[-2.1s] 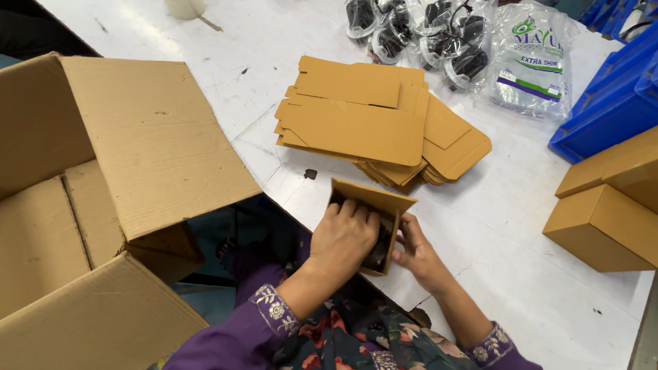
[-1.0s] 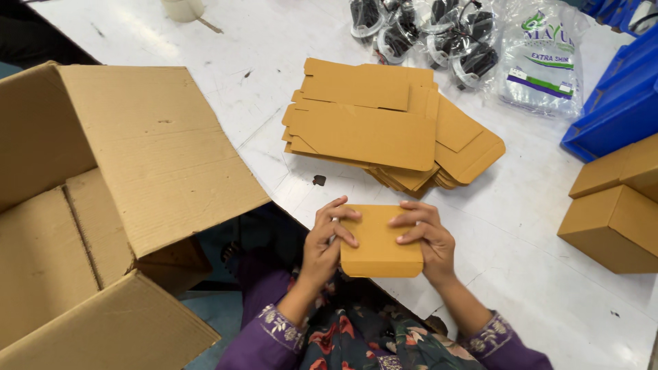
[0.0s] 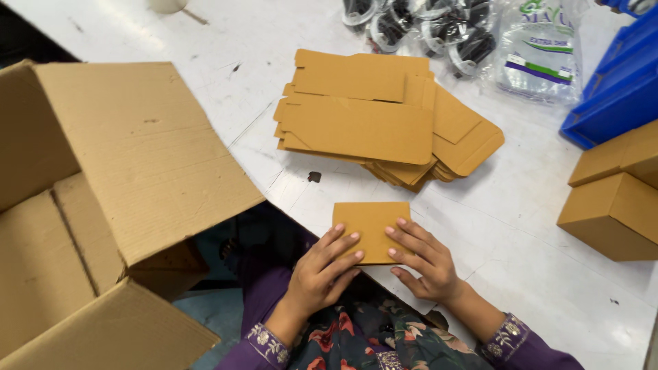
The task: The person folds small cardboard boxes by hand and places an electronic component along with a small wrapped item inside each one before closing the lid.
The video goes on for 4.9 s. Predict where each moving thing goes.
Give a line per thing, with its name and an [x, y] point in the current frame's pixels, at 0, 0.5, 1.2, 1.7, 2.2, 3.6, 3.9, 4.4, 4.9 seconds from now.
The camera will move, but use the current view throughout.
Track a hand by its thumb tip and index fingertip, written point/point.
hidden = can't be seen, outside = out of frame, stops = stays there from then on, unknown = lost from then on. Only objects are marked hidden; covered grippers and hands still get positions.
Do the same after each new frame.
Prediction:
small brown cardboard box: [371, 232] [358, 226] [596, 253] [581, 265] stops
small brown cardboard box: [356, 109] [356, 109] [356, 109] [356, 109] [352, 110] [394, 201] [394, 217] [362, 281] [339, 276]
left hand: [359, 269]/[360, 251] [346, 269]/[352, 249] [389, 285]/[391, 270] [351, 275]/[354, 264] [327, 277]/[330, 265] [311, 208]/[295, 200] [327, 244]/[331, 233] [351, 280]/[351, 274] [333, 247]/[313, 219]
right hand: [389, 267]/[390, 250] [367, 260]/[351, 210] [595, 288]/[598, 236] [384, 170]/[397, 108] [391, 166]/[395, 102] [486, 215]/[417, 211] [476, 221]/[427, 214] [383, 317]/[395, 208] [347, 297]/[345, 222]

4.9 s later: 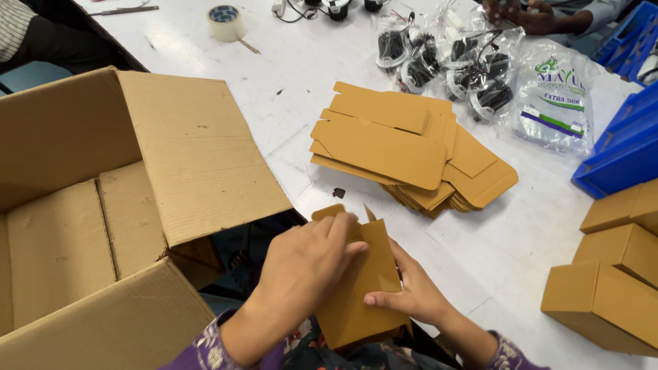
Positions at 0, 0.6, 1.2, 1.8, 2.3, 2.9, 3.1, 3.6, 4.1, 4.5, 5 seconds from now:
small brown cardboard box: [360, 283] [367, 295] [365, 294] [358, 303] [370, 313] [368, 330] [368, 330] [374, 332] [379, 331] [297, 199] [403, 239]
left hand: [360, 249]/[344, 224] [374, 294]/[357, 245] [373, 329]/[360, 260] [286, 248]/[295, 235] [347, 301]/[351, 281] [341, 303]/[356, 290] [356, 322]/[349, 311] [362, 323]/[356, 283] outside/[369, 283] [296, 295]/[292, 257] [373, 293]/[331, 204]
right hand: [367, 301]/[368, 235] [377, 306]/[388, 233] [385, 324]/[386, 239] [387, 325]/[366, 272] [398, 345]/[378, 303] [394, 357]/[378, 291] [399, 357]/[376, 309] [371, 325]/[363, 283] [386, 285]/[369, 275] [453, 247]/[433, 216] [409, 283]/[419, 227]

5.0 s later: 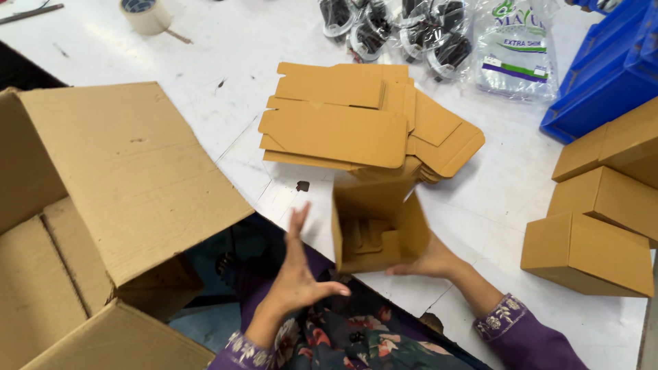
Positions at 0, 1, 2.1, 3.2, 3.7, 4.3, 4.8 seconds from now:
small brown cardboard box: [378, 224] [380, 213] [374, 210] [368, 210] [374, 214] stops
plastic-wrapped black and white downlight: [450, 56] [452, 42] [629, 67] [358, 228] [364, 230] stops
white LED driver with cable: hidden hidden [453, 80] hidden hidden hidden [462, 303]
left hand: [348, 295]/[290, 209] [373, 253]/[327, 192] [370, 254]/[327, 191] [366, 258]/[326, 191] stops
right hand: [387, 273]/[391, 213] [435, 62]/[448, 42] [602, 54]/[580, 39] [362, 241]/[359, 233] [380, 235]/[364, 214] [387, 236]/[359, 215] [382, 297]/[405, 258]

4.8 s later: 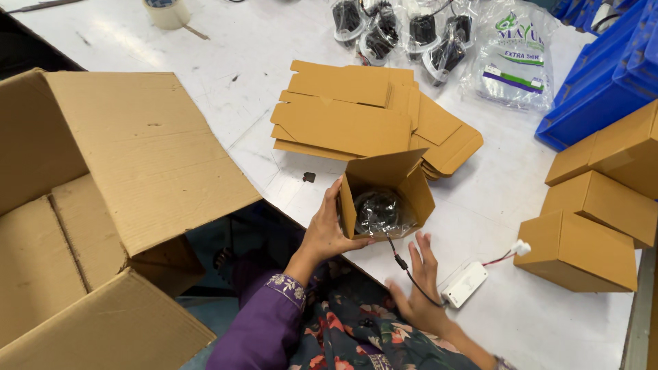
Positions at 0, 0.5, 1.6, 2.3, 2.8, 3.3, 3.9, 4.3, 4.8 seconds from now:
white LED driver with cable: [465, 285] [471, 283] [376, 188] [388, 191] [384, 189] stops
left hand: [373, 243]/[341, 176] [370, 243]/[337, 175] [373, 247]/[341, 178] [376, 249]/[348, 181] [372, 247]/[343, 180] [373, 246]/[342, 181] [373, 247]/[343, 182] [385, 284]/[358, 210] [431, 252]/[416, 190]
right hand: [388, 280]/[412, 242] [481, 281]/[504, 270] [380, 194]/[366, 184] [391, 228]/[375, 207] [361, 237]/[360, 233] [422, 260]/[412, 248] [417, 219]/[405, 208] [430, 218]/[419, 213] [441, 214]/[444, 188]

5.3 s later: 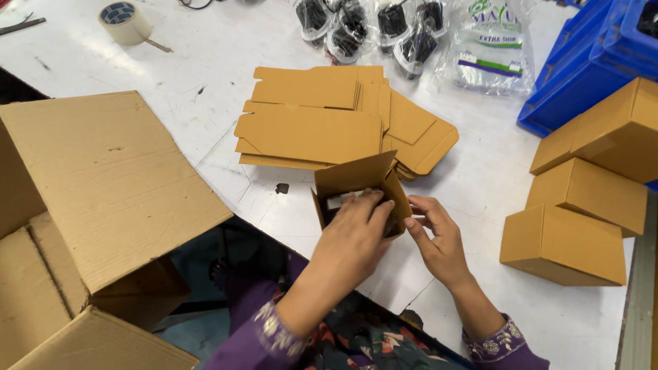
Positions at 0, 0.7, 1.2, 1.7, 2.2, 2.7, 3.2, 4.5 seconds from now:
small brown cardboard box: [360, 200] [350, 208] [351, 199] [348, 206] [347, 219] [332, 226] [330, 220] [403, 201]
plastic-wrapped black and white downlight: [355, 218] [354, 225] [338, 214] [332, 224] hidden hidden hidden hidden
left hand: [383, 242]/[386, 204] [338, 235]/[329, 229] [368, 260]/[343, 210] [280, 209]/[270, 185] [334, 227]/[331, 214] [333, 268]/[330, 239] [327, 251]/[324, 239] [287, 248]/[288, 235]
right hand: [406, 218]/[405, 197] [379, 240]/[375, 212] [374, 229]/[366, 217] [372, 229]/[360, 224] [376, 225]/[390, 195] [360, 264]/[354, 227] [361, 242]/[356, 230] [402, 241]/[403, 165]

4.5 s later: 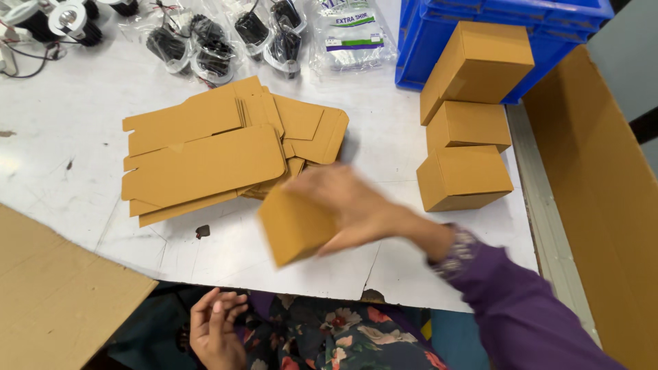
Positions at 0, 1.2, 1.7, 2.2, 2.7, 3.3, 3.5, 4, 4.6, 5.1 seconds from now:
small brown cardboard box: [300, 221] [480, 99] [471, 97] [402, 176] stops
flat brown cardboard box blank: [203, 152] [203, 152] [203, 152] [203, 152] [203, 152] [194, 158] [195, 161] [259, 242] [240, 241] [248, 258]
left hand: [218, 303]/[215, 289] [266, 274]/[262, 262] [266, 274]/[263, 263] [270, 275]/[266, 265] [268, 273]/[265, 264] [263, 282]/[260, 275] [255, 282]/[251, 269] [203, 283]/[187, 273] [220, 303]/[197, 291] [239, 303]/[216, 292]
right hand: [319, 255]/[291, 184] [504, 131]/[495, 70] [495, 125]/[496, 73] [433, 171]/[431, 170] [343, 182]/[343, 170] [247, 208]/[222, 140] [264, 217]/[235, 149] [314, 304]/[292, 236] [242, 237]/[238, 202] [250, 259]/[245, 225]

